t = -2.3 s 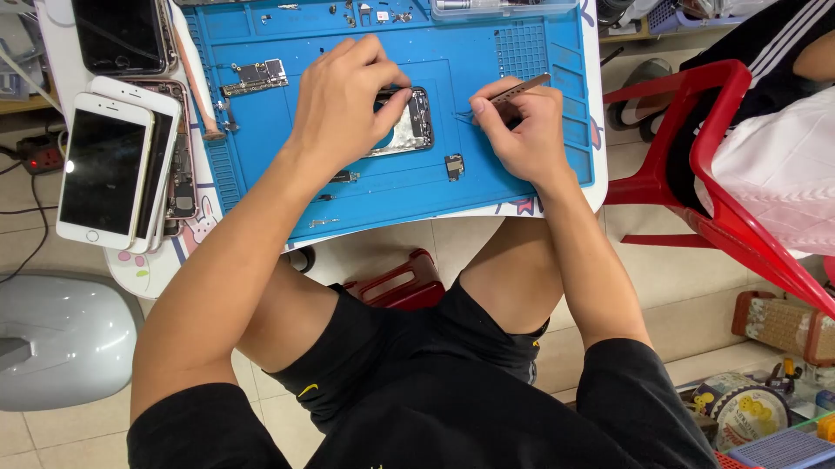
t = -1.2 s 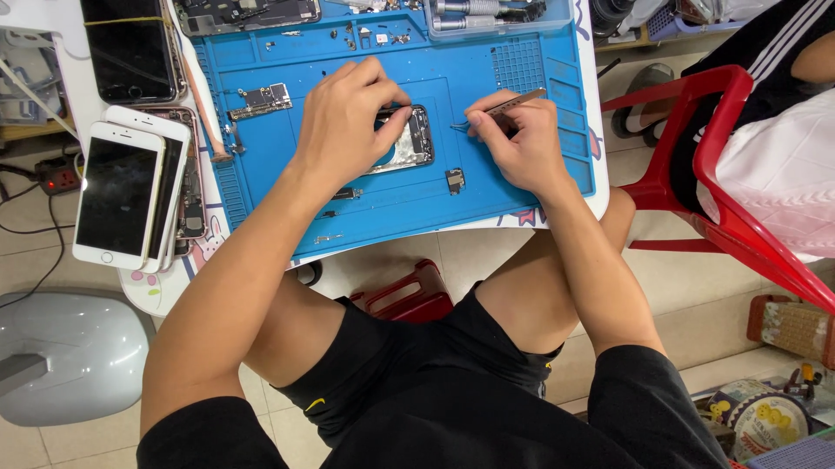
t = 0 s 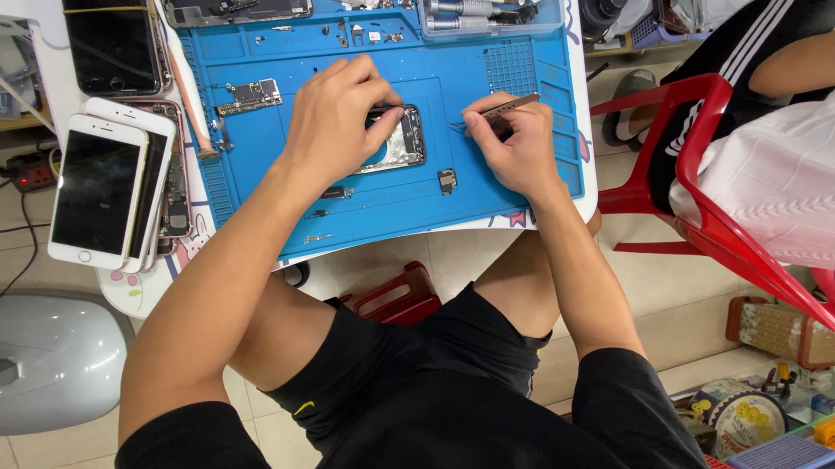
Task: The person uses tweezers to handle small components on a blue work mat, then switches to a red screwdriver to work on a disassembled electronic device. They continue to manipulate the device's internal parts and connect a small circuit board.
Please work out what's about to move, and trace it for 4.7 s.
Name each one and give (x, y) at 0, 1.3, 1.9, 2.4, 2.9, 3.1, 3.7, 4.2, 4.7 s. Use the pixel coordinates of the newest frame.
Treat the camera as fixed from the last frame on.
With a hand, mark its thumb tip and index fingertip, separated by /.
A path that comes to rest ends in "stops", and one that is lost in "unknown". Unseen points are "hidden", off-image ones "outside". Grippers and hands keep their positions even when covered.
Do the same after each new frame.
curved metal tweezers: (496, 111) (500, 110) (527, 162) (524, 186) (522, 185) (523, 185) (533, 168) (474, 86) (484, 87)
tiny metal phone component: hidden hidden (487, 184) (487, 184) (487, 184) (483, 195) (474, 182) (399, 110) (415, 109)
left hand: (401, 107)/(394, 104) (401, 107)/(394, 104) (401, 106)/(401, 101) (402, 104)/(398, 103) (401, 104)/(397, 103) (401, 104)/(397, 103) (401, 105)/(397, 102) (416, 105)/(408, 109) (418, 105)/(411, 113)
right hand: (467, 114)/(467, 132) (472, 114)/(471, 135) (498, 163)/(498, 162) (496, 185)/(497, 192) (494, 187)/(495, 192) (493, 186)/(495, 193) (502, 167)/(503, 169) (442, 90)/(441, 97) (454, 89)/(453, 96)

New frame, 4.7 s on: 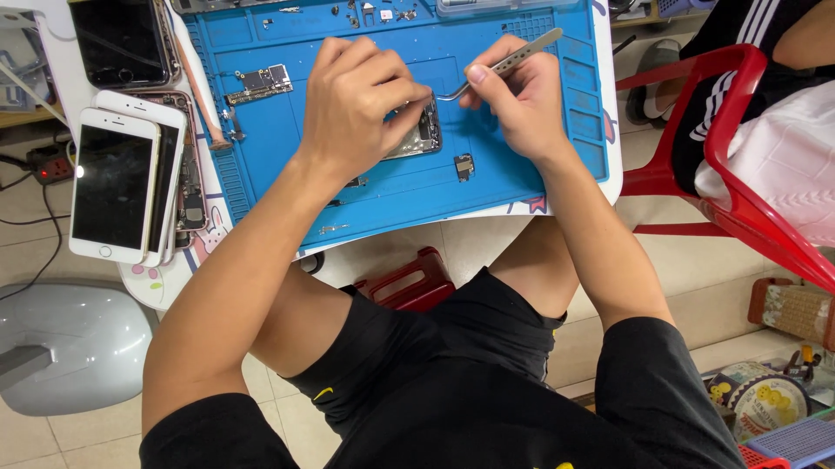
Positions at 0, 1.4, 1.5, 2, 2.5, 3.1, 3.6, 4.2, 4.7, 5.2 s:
curved metal tweezers: (502, 66) (559, 110) (553, 115) stops
tiny metal phone component: (434, 96) (448, 93) (444, 92) (450, 103) (468, 107) (462, 103) (444, 105) (439, 91) (439, 99) (434, 111)
left hand: (432, 87)/(425, 96) (422, 75)/(418, 81) (421, 73)/(416, 80) (428, 77)/(422, 86) (430, 74)/(426, 85) (430, 78)/(424, 88) stops
right hand: (470, 70)/(469, 76) (522, 123)/(540, 82) (520, 125)/(538, 79) (524, 122)/(539, 81) (529, 115)/(544, 82) (519, 113)/(538, 82) (522, 121)/(536, 80) (521, 134)/(534, 77) (525, 135)/(535, 83) (526, 129)/(534, 87)

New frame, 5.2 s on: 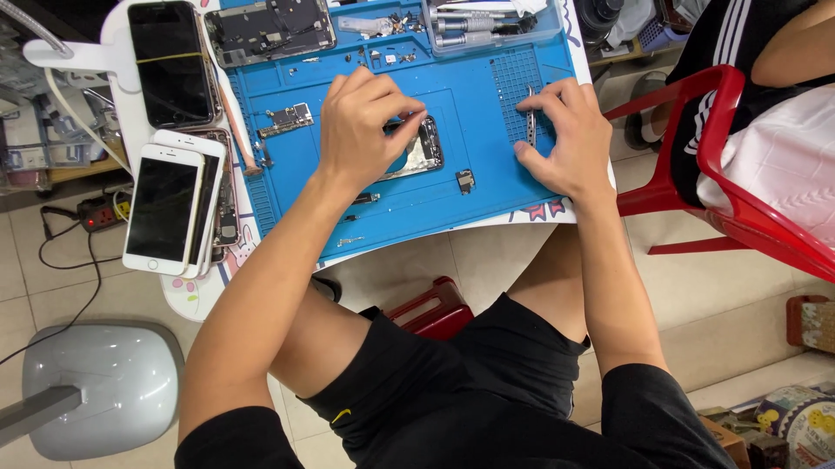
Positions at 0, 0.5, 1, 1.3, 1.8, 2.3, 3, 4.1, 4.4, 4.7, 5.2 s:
red precision screwdriver: outside outside outside outside outside (465, 44) (446, 78) stops
right hand: (518, 146)/(521, 110) (515, 139)/(520, 112) (556, 13)/(541, 11) outside outside (482, 37)/(482, 38) (462, 75)/(454, 78) (453, 83)/(440, 85) stops

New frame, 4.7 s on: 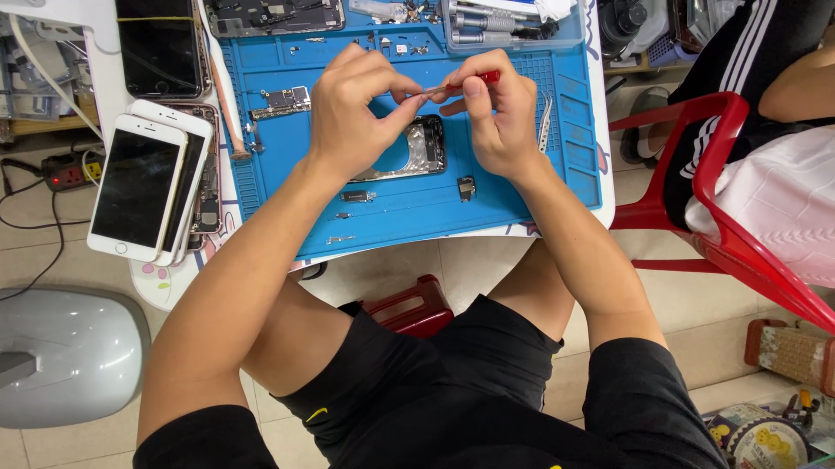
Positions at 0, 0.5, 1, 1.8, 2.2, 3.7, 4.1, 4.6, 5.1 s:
right hand: (471, 82)/(455, 80) (471, 84)/(454, 81) (471, 83)/(454, 80) (475, 77)/(459, 76) (475, 80)/(459, 78) (481, 76)/(463, 74) (481, 74)/(465, 74) (495, 71)/(474, 70) (487, 79)/(470, 76)

